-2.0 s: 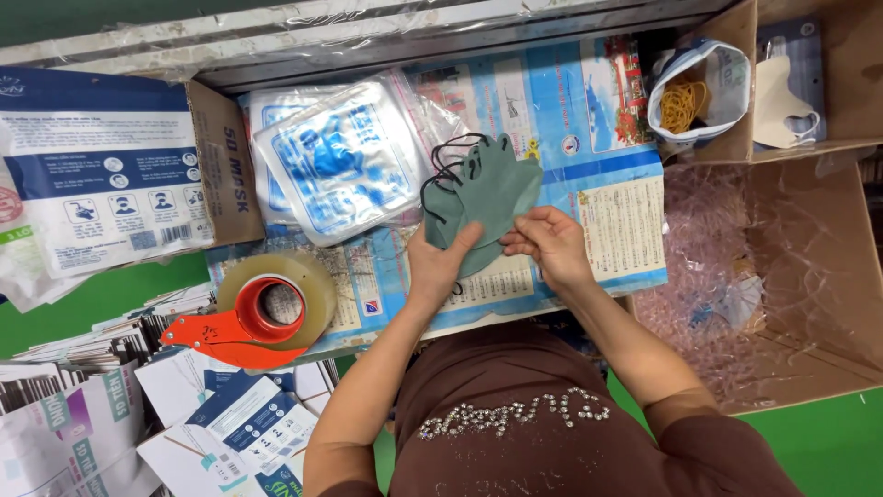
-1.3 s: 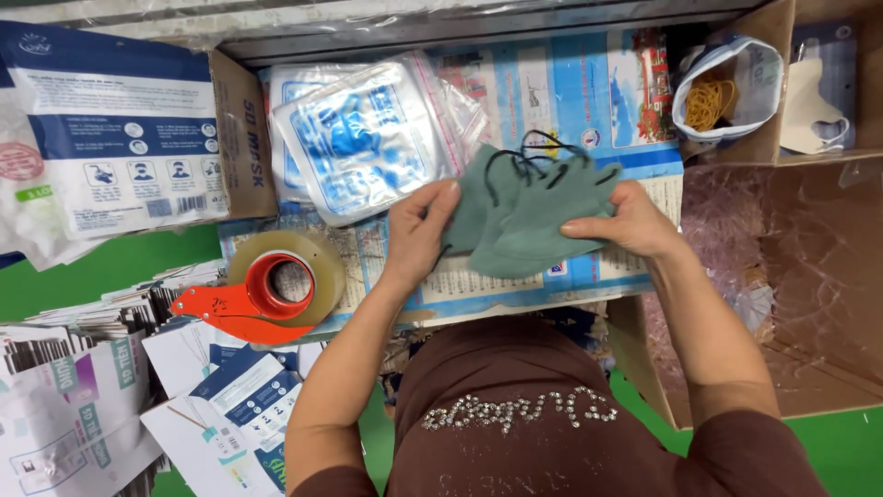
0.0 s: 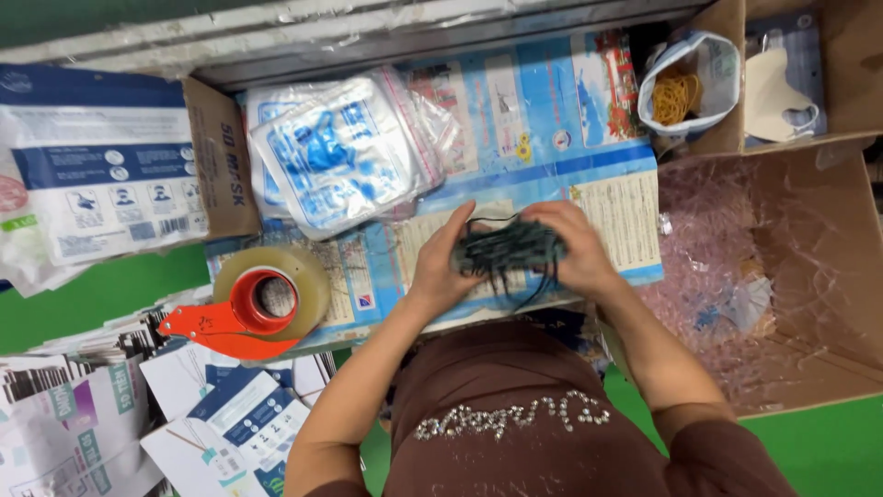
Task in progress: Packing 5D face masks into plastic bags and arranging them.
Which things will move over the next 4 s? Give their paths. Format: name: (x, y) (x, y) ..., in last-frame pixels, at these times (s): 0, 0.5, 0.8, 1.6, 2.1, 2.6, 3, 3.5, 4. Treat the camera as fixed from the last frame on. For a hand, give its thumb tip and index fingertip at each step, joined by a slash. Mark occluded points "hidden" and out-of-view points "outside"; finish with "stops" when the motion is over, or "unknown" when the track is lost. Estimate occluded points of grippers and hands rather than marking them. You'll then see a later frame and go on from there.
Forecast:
stack of green face masks: (508, 250) (501, 228) (507, 251) (474, 109) (433, 121) (459, 172) (454, 235) (471, 265) (476, 256)
clear plastic bag: hidden hidden hidden hidden hidden (393, 224) (451, 243) (471, 259) (480, 249)
stack of blue-printed plastic bags: (345, 152) (345, 152) (345, 152) (336, 157) (328, 148) stops
left hand: (497, 265)/(470, 202) (394, 216)/(491, 237) (481, 268)/(491, 233) (389, 150)/(371, 132) (371, 135)/(367, 129) (395, 207)/(373, 170) (476, 271)/(466, 210) (467, 237)/(463, 207) (488, 261)/(484, 218)
right hand: (514, 258)/(521, 219) (529, 269)/(521, 233) (515, 264)/(521, 204) (465, 140)/(460, 119) (426, 158)/(428, 138) (440, 205)/(440, 176) (485, 255)/(468, 232) (488, 233)/(486, 195) (505, 189)/(517, 169)

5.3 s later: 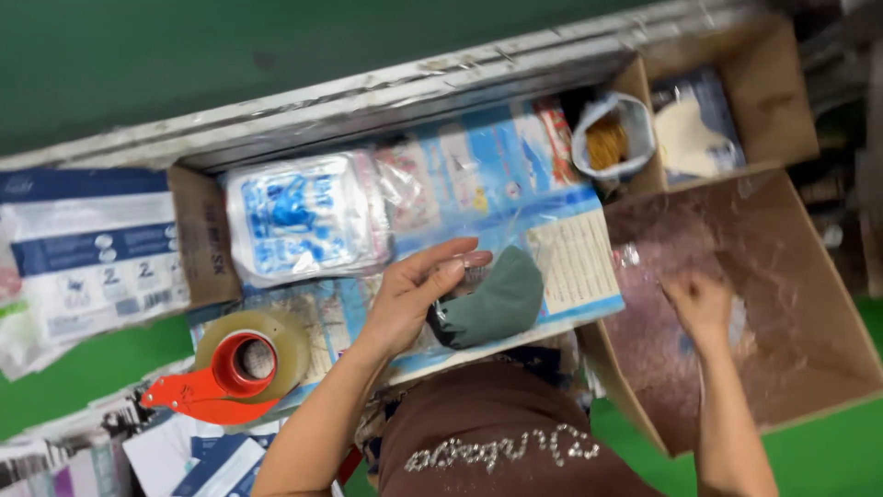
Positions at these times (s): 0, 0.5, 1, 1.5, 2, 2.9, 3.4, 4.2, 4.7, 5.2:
stack of green face masks: (490, 300) (524, 345) (418, 242) outside hidden hidden hidden hidden hidden hidden
clear plastic bag: (487, 294) (521, 341) (415, 239) outside hidden hidden hidden hidden hidden hidden
stack of green face masks: hidden hidden outside outside (411, 244) (452, 280) (459, 293) (396, 169) (409, 210) (418, 241)
clear plastic bag: hidden hidden hidden hidden hidden hidden hidden hidden (359, 242) (400, 258)
left hand: (457, 261)/(471, 237) (444, 311)/(460, 310) (343, 249)/(337, 235) (296, 247)/(283, 217) (390, 264)/(387, 237) (458, 297)/(452, 254) (455, 299)/(457, 263) (342, 178)/(333, 172) (380, 252)/(377, 241) (449, 299)/(444, 273)
right hand: (659, 289)/(669, 288) (562, 276)/(554, 282) (511, 136)/(503, 102) outside (445, 280)/(425, 212) (476, 291)/(464, 242) (471, 293)/(462, 260) (395, 200)/(396, 168) (412, 243)/(409, 232) (440, 312)/(427, 273)

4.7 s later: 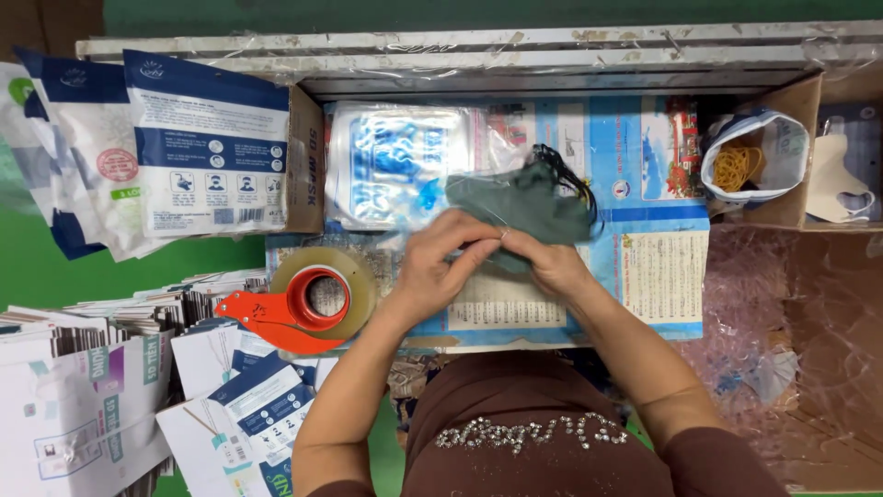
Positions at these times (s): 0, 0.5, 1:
stack of green face masks: (521, 204) (531, 243) (542, 289)
clear plastic bag: (469, 228) (505, 255) (539, 280)
left hand: (489, 244)/(489, 231) (551, 314)/(551, 284) (546, 276)/(537, 247)
right hand: (508, 238)/(498, 222) (515, 316)/(509, 271) (550, 276)/(553, 262)

